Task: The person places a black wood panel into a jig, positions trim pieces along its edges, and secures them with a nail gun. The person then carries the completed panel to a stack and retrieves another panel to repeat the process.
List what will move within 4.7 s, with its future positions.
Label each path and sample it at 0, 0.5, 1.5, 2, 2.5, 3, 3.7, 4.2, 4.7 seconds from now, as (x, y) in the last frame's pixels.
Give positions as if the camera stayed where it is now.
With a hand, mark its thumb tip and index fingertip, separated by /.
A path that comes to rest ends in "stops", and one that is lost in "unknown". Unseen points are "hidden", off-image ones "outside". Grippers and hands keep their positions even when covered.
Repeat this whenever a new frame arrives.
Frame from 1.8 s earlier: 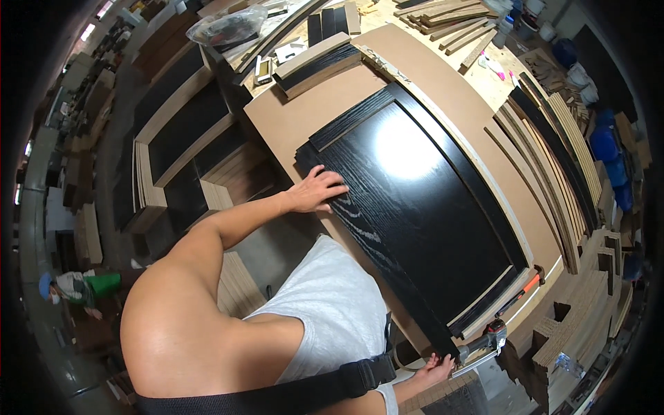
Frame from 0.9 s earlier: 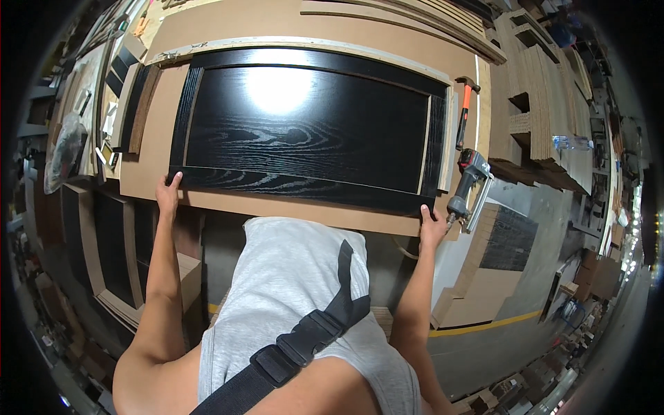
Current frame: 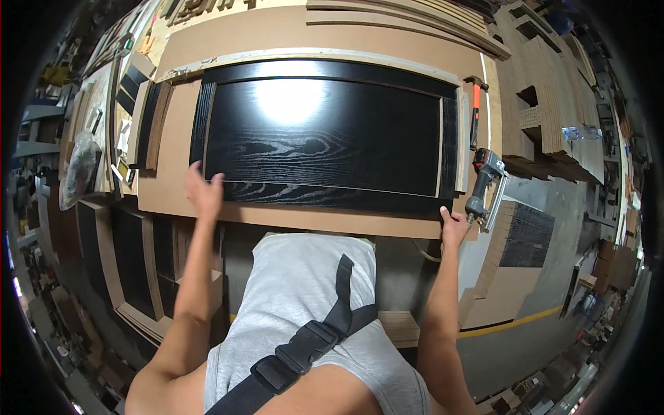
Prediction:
gray pneumatic nail gun: (485, 183) (485, 183) (494, 233) (462, 231) (460, 230) (450, 231) (391, 224) (334, 214) (319, 211)
left hand: (222, 176)/(201, 164) (383, 214)/(388, 185) (385, 215)/(392, 188) (387, 215)/(394, 188) (387, 214)/(393, 188) (386, 215)/(393, 187) (330, 209)/(332, 181) (277, 207)/(275, 176) (205, 194)/(193, 188)
right hand: (441, 209)/(446, 215) (435, 207)/(443, 213) (480, 241)/(484, 232) (451, 250)/(451, 233) (449, 250)/(448, 236) (442, 251)/(442, 234) (389, 246)/(390, 234) (341, 243)/(341, 229) (327, 244)/(327, 225)

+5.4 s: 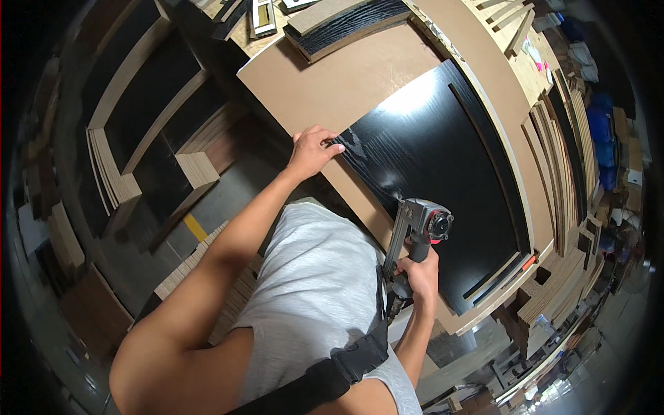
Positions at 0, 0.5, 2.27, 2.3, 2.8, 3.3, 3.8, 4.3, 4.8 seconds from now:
black framed wood panel: (441, 171) (441, 171) (441, 171) (441, 171) (441, 171) (441, 171) (429, 190) (418, 186) (418, 185)
gray pneumatic nail gun: (417, 236) (387, 181) (484, 319) (483, 317) (495, 301) (488, 307) stops
left hand: (342, 150)/(335, 138) (346, 152)/(339, 142) (324, 128)/(308, 122) (327, 129)/(310, 122) (330, 118)/(322, 122) (358, 121)/(329, 103) (336, 129)/(326, 99) (330, 145)/(312, 117) (329, 133)/(314, 109)
right hand: (402, 262)/(406, 244) (381, 214)/(381, 197) (472, 317)/(482, 314) (473, 314)/(483, 314) (482, 302)/(491, 302) (456, 295)/(456, 298) (438, 303)/(437, 310) (489, 240)/(509, 231) (496, 243)/(511, 242)

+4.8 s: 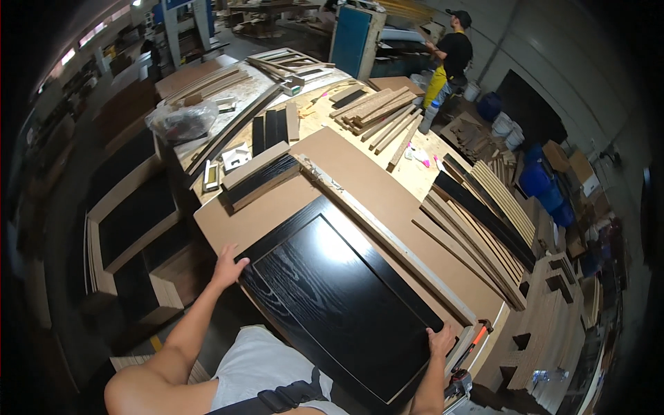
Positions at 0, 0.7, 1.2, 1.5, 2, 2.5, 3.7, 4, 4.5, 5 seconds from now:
black framed wood panel: (334, 304) (343, 306) (346, 303) (358, 304) (338, 311) (316, 324) (353, 392) outside outside outside
left hand: (248, 261)/(238, 244) (317, 220)/(327, 203) (322, 219)/(326, 196) (302, 221)/(291, 209) (290, 220)/(290, 210) (282, 219)/(285, 223) (335, 247)/(346, 247) (357, 266)/(373, 267) outside outside
right hand: (429, 333)/(445, 326) (357, 390)/(353, 403) (358, 385)/(350, 395) (361, 367)/(357, 393) (324, 378)/(317, 390) (293, 399)/(290, 395) outside outside unknown

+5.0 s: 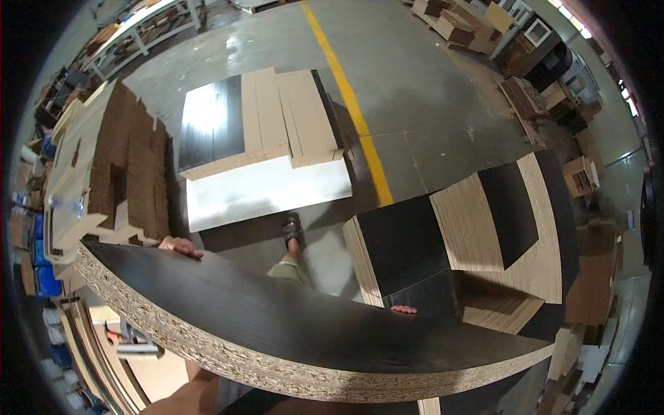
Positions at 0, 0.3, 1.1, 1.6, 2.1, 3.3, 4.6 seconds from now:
black framed wood panel: (290, 327) (268, 223) (437, 128) (492, 111) (504, 109) (559, 203) (555, 200)
left hand: (169, 251)/(182, 250) (190, 128)/(197, 133) (328, 37)/(339, 42) (429, 34)/(430, 43) (473, 46)/(466, 56) (532, 154)/(530, 157) (542, 148)/(556, 162)

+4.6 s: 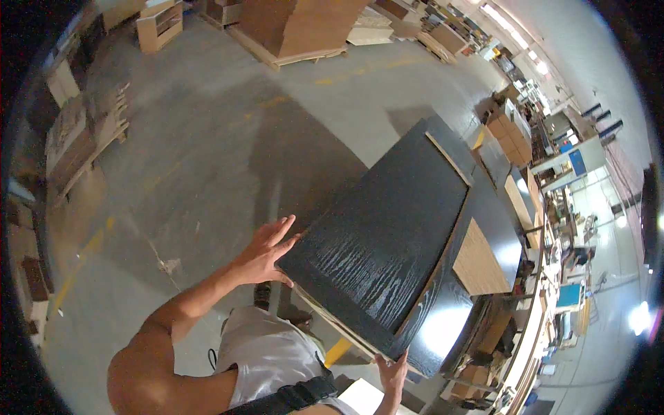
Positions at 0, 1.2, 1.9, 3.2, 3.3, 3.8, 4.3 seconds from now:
black framed wood panel: (379, 233) (390, 227) (406, 226) (403, 192) stops
left hand: (292, 286)/(300, 234) (296, 267)/(302, 238) (295, 258)/(292, 243) (328, 357)/(318, 354) (350, 370)/(353, 366) (410, 408)/(407, 404) (456, 403)/(455, 400)
right hand: (376, 356)/(409, 340) (382, 349)/(396, 349) (382, 344)/(395, 350) (345, 414)/(344, 411) outside (293, 412)/(291, 409) outside

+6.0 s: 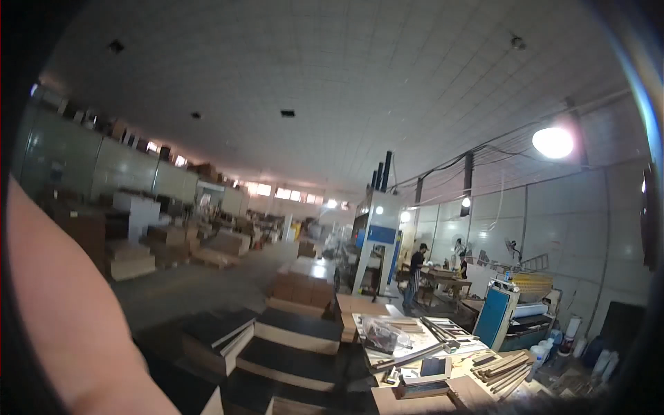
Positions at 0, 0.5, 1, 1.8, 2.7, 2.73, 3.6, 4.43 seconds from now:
plain black wood panel: (285, 360) (285, 360) (285, 360) (285, 360) (279, 363) (280, 363) (285, 377) (298, 394)
right hand: outside outside outside outside (296, 389)/(312, 385) (296, 390)/(312, 387) (326, 403)/outside (333, 407)/outside

